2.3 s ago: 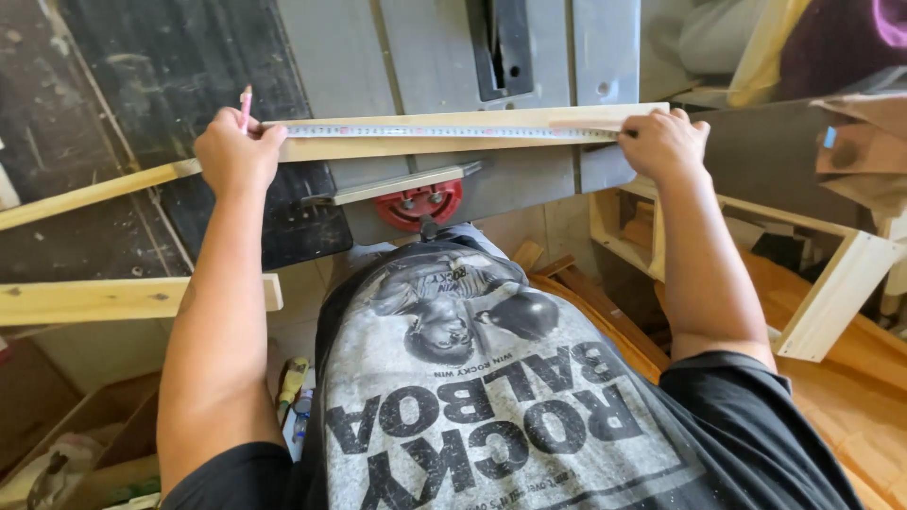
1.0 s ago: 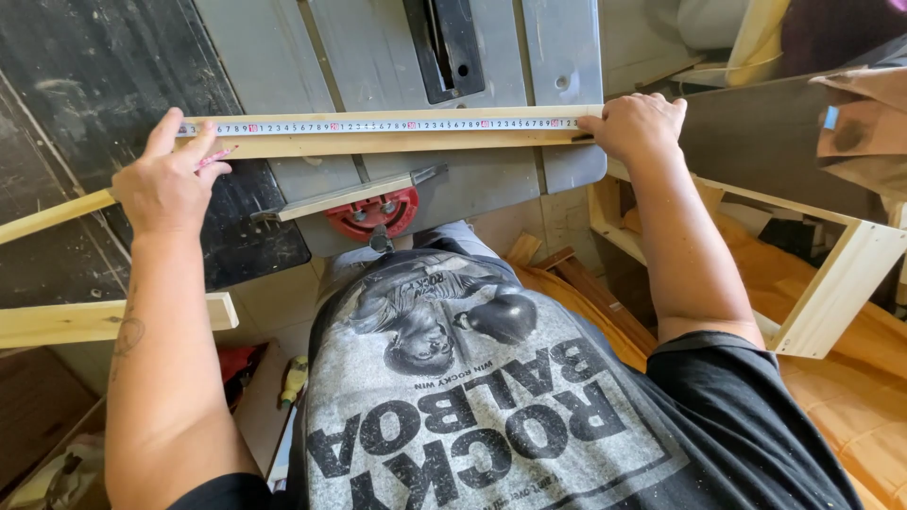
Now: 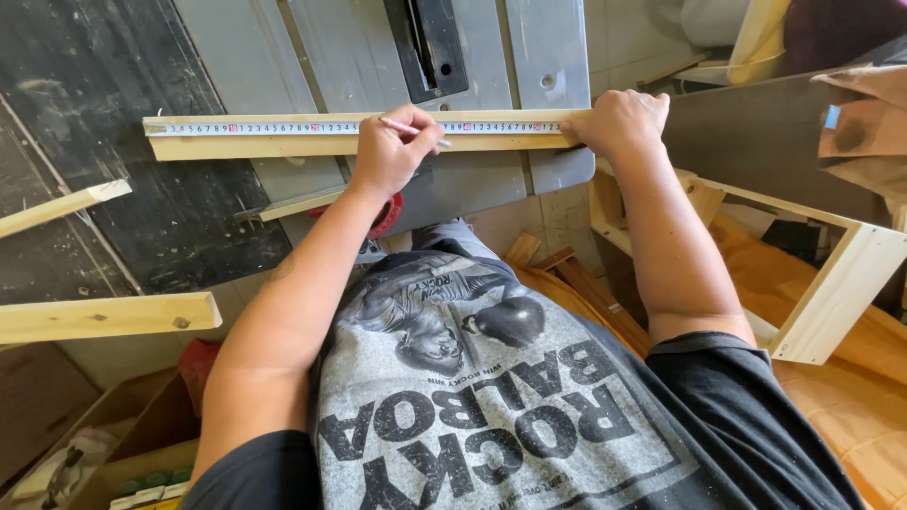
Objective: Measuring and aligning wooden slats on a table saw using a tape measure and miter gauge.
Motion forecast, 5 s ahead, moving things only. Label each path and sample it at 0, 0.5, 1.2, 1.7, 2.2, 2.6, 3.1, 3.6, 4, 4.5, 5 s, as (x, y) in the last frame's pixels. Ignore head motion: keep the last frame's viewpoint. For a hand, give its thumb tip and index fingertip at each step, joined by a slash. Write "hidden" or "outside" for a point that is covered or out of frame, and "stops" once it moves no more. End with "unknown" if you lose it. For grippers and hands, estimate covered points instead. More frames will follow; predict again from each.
long pine slat with brown streak: (347, 139) (369, 138) (372, 139) (373, 139) (367, 138) (386, 136) (386, 136) (386, 136) (386, 136) (386, 136) (401, 158)
yellow and black tape measure: (347, 127) (365, 128) (369, 128) (368, 127) (366, 126) (281, 138) (388, 233) (183, 251) outside outside outside
pink and white pencil: (411, 132) (435, 119) (441, 119) (441, 117) (436, 117) (409, 219) (345, 263) (126, 251) outside outside outside
red miter gauge: (380, 215) (380, 215) (380, 215) (380, 215) (380, 215) (380, 215) (380, 215) (300, 229) (354, 225) (358, 217) (366, 215)
left hand: (440, 129)/(440, 141) (456, 122)/(456, 125) (459, 118)/(460, 123) (459, 118)/(460, 123) (459, 114)/(458, 115) (444, 216)/(438, 220) (414, 272)/(381, 223) (197, 236)/(172, 210) outside (321, 187)/(309, 116) (345, 215)/(330, 152)
right hand: (563, 125)/(605, 139) (564, 124)/(605, 136) (563, 124)/(605, 137) (562, 125)/(605, 135) (561, 125)/(603, 110) (504, 178)/(518, 191) (409, 231)/(413, 244) (290, 259)/(288, 242) (358, 259)/(375, 236) (370, 244)/(365, 225) (368, 241)/(364, 227)

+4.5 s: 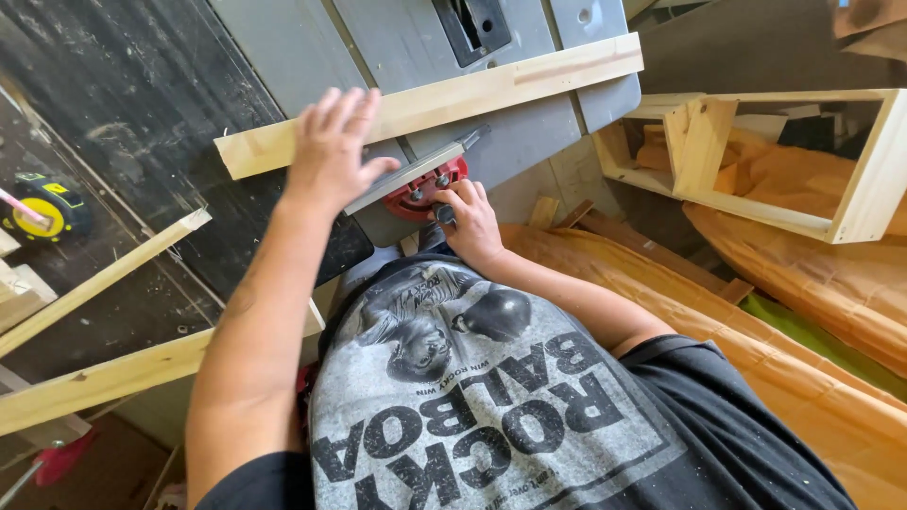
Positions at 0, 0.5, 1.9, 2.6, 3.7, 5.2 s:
long pine slat with brown streak: (437, 103) (450, 124) (432, 83) (419, 92) (412, 90) (380, 57)
red miter gauge: (425, 190) (429, 187) (409, 155) (416, 153) (415, 149) (391, 123)
left hand: (392, 164)/(369, 93) (413, 190)/(388, 129) (398, 156)/(372, 90) (404, 154)/(377, 86) (406, 139)/(389, 91) (383, 104)/(367, 51)
right hand: (438, 216)/(432, 197) (434, 214)/(431, 200) (421, 200)/(422, 162) (585, 28)/outside (416, 198)/(418, 153) (390, 154)/(400, 115)

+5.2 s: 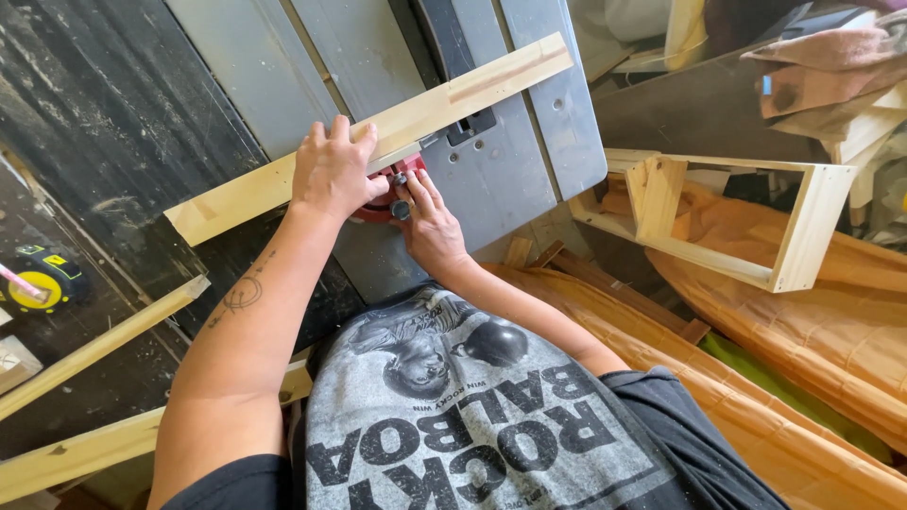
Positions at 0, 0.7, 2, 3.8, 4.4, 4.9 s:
long pine slat with brown streak: (383, 136) (372, 124) (273, 137) (338, 182) (318, 189) (166, 164)
red miter gauge: (390, 191) (383, 180) (372, 156) (394, 210) (397, 228) (402, 250)
left hand: (386, 178)/(372, 132) (381, 163)/(364, 119) (373, 146)/(351, 93) unknown
right hand: (388, 218)/(399, 184) (381, 209)/(391, 172) (377, 187)/(387, 151) (416, 269)/(428, 222) (412, 252)/(411, 234) (415, 273)/(419, 249)

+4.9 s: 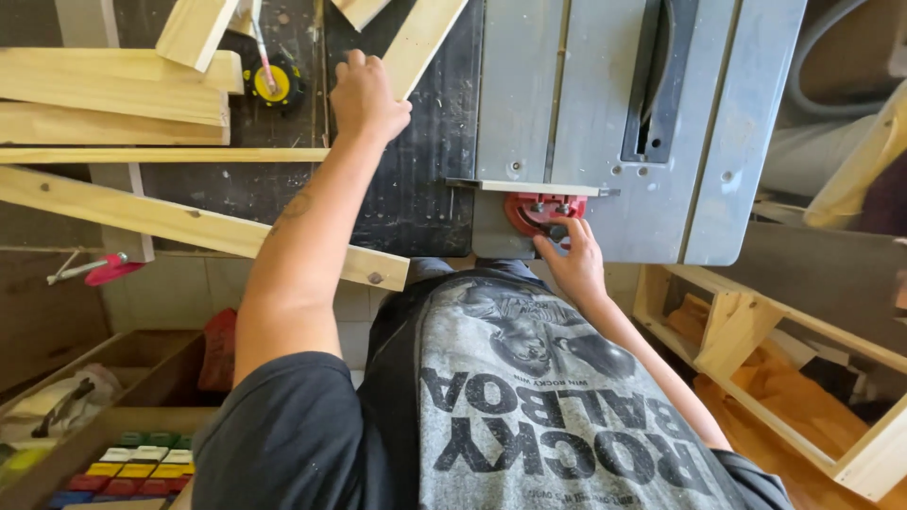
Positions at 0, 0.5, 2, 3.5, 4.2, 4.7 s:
long pine slat with brown streak: (421, 40) (404, 71) stops
yellow and black tape measure: (275, 82) (275, 82) (275, 82) (275, 82) (398, 147) (501, 285)
pink and white pencil: (262, 54) (262, 54) (262, 54) hidden hidden (491, 241)
red miter gauge: (544, 210) (545, 208) (568, 224) (562, 239) stops
medium pale pine slat: (198, 28) (228, 1) (736, 171) (575, 191) stops
left hand: (407, 101)/(374, 69) (260, 16)/outside (539, 254)/(559, 207) (260, 60)/(248, 42) (415, 171)/(387, 143) (486, 280)/(476, 267)
right hand: (539, 237)/(551, 222) (615, 396)/(596, 428) (713, 229)/(733, 195) (477, 203)/(487, 175) (437, 261)/(459, 192) (487, 316)/(494, 266)

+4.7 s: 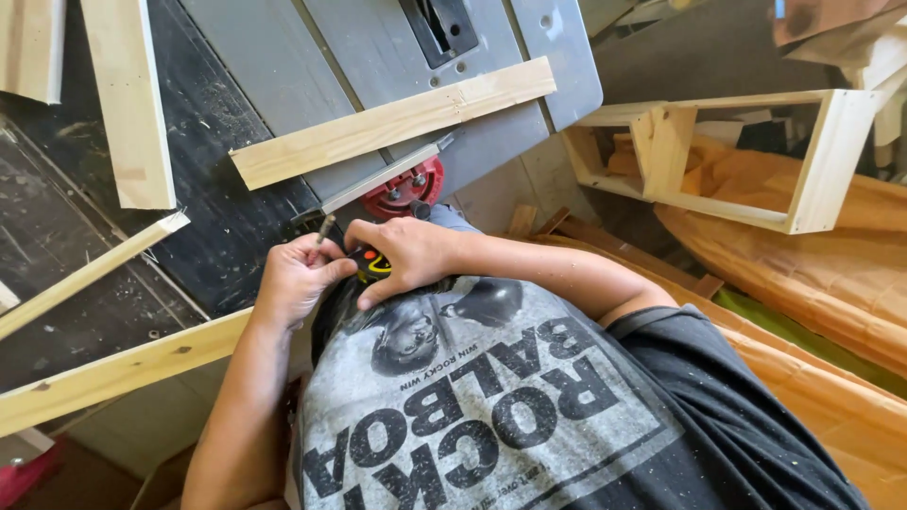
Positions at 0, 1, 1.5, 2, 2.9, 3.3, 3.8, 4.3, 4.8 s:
yellow and black tape measure: (370, 264) (416, 116) (394, 120) (363, 129) (387, 121) (386, 122) (385, 123) (377, 138) (485, 185)
pink and white pencil: (325, 231) (235, 127) (207, 132) (467, 99) (505, 66) (504, 67) (502, 67) (515, 73) (443, 198)
medium pale pine slat: (397, 122) (402, 122) (380, 132) (361, 135) (383, 126) stops
left hand: (360, 264)/(344, 257) (244, 147)/(235, 169) (216, 150)/(208, 169) (455, 112)/(463, 121) (490, 85)/(494, 84) (491, 85)/(494, 84) (491, 83)/(495, 81) (510, 88)/(511, 97) (491, 211)/(454, 170)
right hand: (363, 306)/(352, 250) (568, 75)/(577, 83) (539, 79)/(549, 91) (534, 83)/(537, 91) (533, 83)/(535, 92) (531, 84)/(535, 92) (531, 84)/(534, 91) (538, 88)/(542, 95) (461, 166)/(458, 177)

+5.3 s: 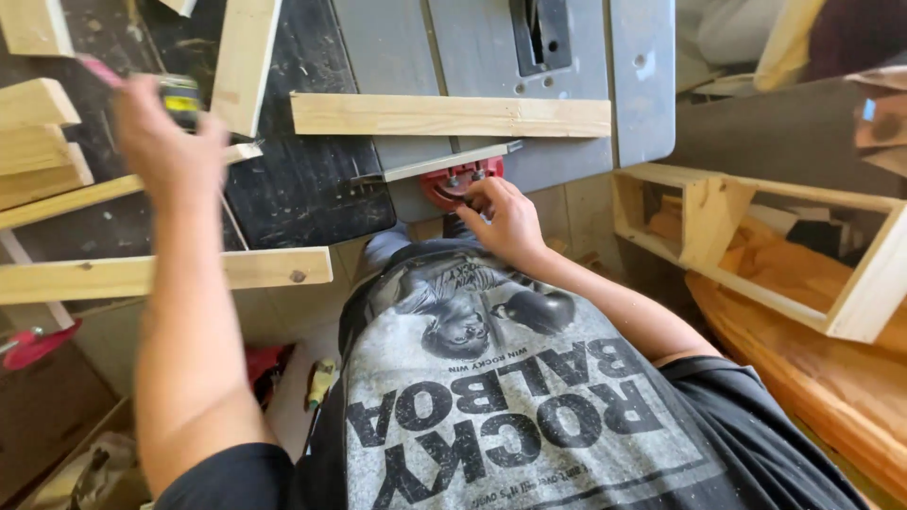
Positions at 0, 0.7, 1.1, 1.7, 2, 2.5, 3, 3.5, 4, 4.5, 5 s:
yellow and black tape measure: (176, 102) (135, 122) stops
pink and white pencil: (102, 72) outside stops
red miter gauge: (461, 180) (464, 183) (467, 176) (467, 149) (467, 145) (463, 130) (462, 129) (455, 120) (449, 114) (447, 104) (442, 99)
medium pale pine slat: (452, 116) (457, 116) (461, 136) (456, 107) (455, 102) (442, 90) (437, 91) (433, 79) (433, 70) (432, 63) (429, 56)
left hand: (202, 108)/(172, 89) (456, 178)/(440, 96) (443, 183)/(442, 119) (437, 159)/(440, 90) (433, 154)/(453, 83) (429, 139)/(442, 76) (429, 134)/(440, 74) (423, 125)/(440, 61) (423, 117)/(441, 51) (422, 108)/(438, 44) (419, 103)/(433, 39)
right hand: (460, 211)/(469, 196) (483, 213)/(481, 176) (479, 202)/(479, 172) (456, 196)/(477, 150) (453, 192)/(476, 141) (451, 174)/(472, 128) (453, 168)/(469, 125) (448, 158)/(466, 113) (445, 151)/(463, 104) (443, 144)/(462, 94) (441, 140)/(460, 87)

